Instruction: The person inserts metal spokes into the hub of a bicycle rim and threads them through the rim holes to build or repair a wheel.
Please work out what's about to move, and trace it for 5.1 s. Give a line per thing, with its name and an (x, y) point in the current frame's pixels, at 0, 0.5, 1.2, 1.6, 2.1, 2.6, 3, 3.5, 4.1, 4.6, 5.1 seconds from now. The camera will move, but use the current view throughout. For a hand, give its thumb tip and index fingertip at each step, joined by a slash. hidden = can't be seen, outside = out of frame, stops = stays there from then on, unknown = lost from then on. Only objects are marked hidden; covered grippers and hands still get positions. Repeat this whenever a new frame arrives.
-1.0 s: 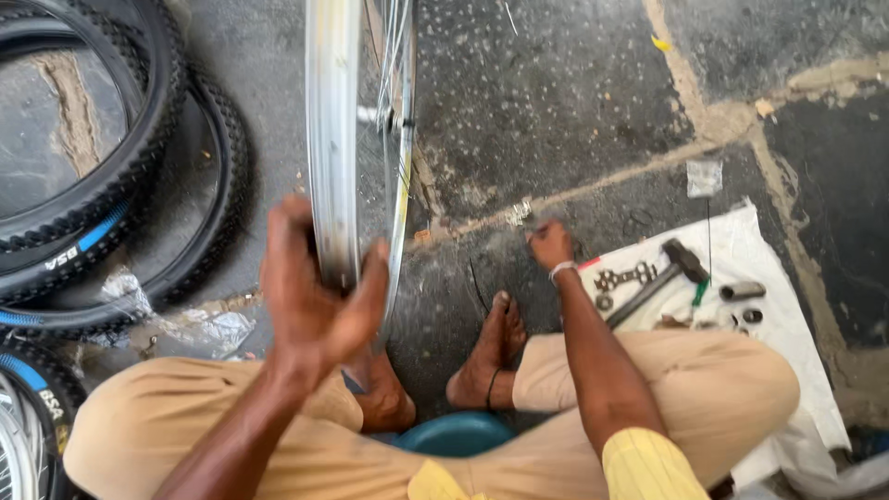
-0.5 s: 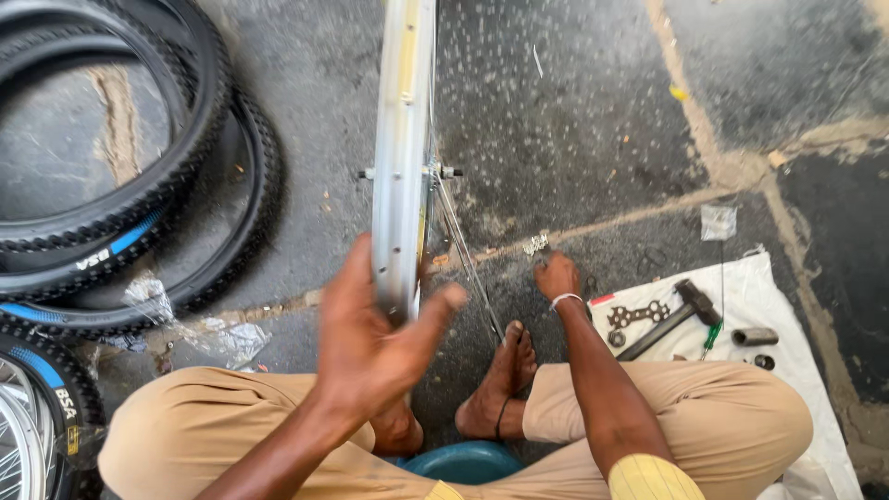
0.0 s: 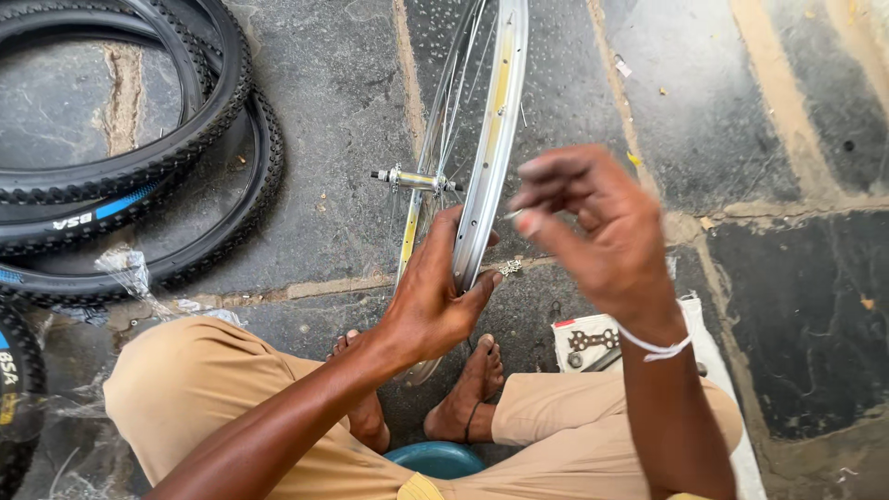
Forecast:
silver bicycle wheel with hub and spokes: (458, 174) (443, 180) (435, 179) (446, 183) (427, 190) (444, 195) (449, 193) (446, 196) (472, 180) (398, 168) (402, 176)
small metal spoke nipple: (511, 215) (482, 226) hidden hidden hidden hidden hidden hidden hidden hidden hidden
left hand: (497, 279)/(477, 211) (505, 281)/(484, 207) (494, 279)/(486, 208) (479, 267)/(465, 233) (356, 294)/(342, 246) (351, 300)/(333, 253) (348, 301)/(334, 256) (342, 308)/(328, 264) (359, 202)/(370, 222) (369, 196)/(349, 182) (360, 206)/(347, 204)
right hand: (526, 212)/(530, 177) (492, 230)/(485, 183) (484, 235)/(487, 220) (501, 206)/(503, 208) (360, 290)/(324, 260) (352, 292)/(322, 283) (363, 301)/(342, 278) (364, 305)/(335, 280) (487, 99)/(487, 76) (406, 42)/(412, 60) (378, 76)/(388, 87)

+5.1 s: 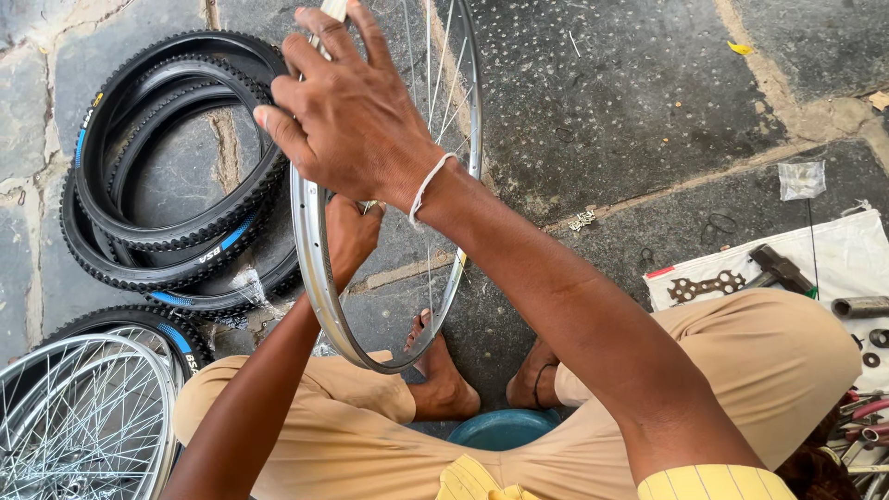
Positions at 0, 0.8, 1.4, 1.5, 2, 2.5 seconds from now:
silver bicycle wheel with hub and spokes: (386, 174) (385, 176) (350, 164) (364, 160) stops
left hand: (381, 204)/(372, 205) (287, 121)/(315, 113) (328, 237)/(328, 205) (379, 273)/(354, 227) (384, 275)/(365, 232) (388, 277)/(367, 244)
right hand: (262, 110)/(299, 108) (274, 136)/(303, 123) (350, 78)/(368, 62) (403, 146)/(413, 152) (394, 226)/(380, 212) (425, 206)/(439, 203)

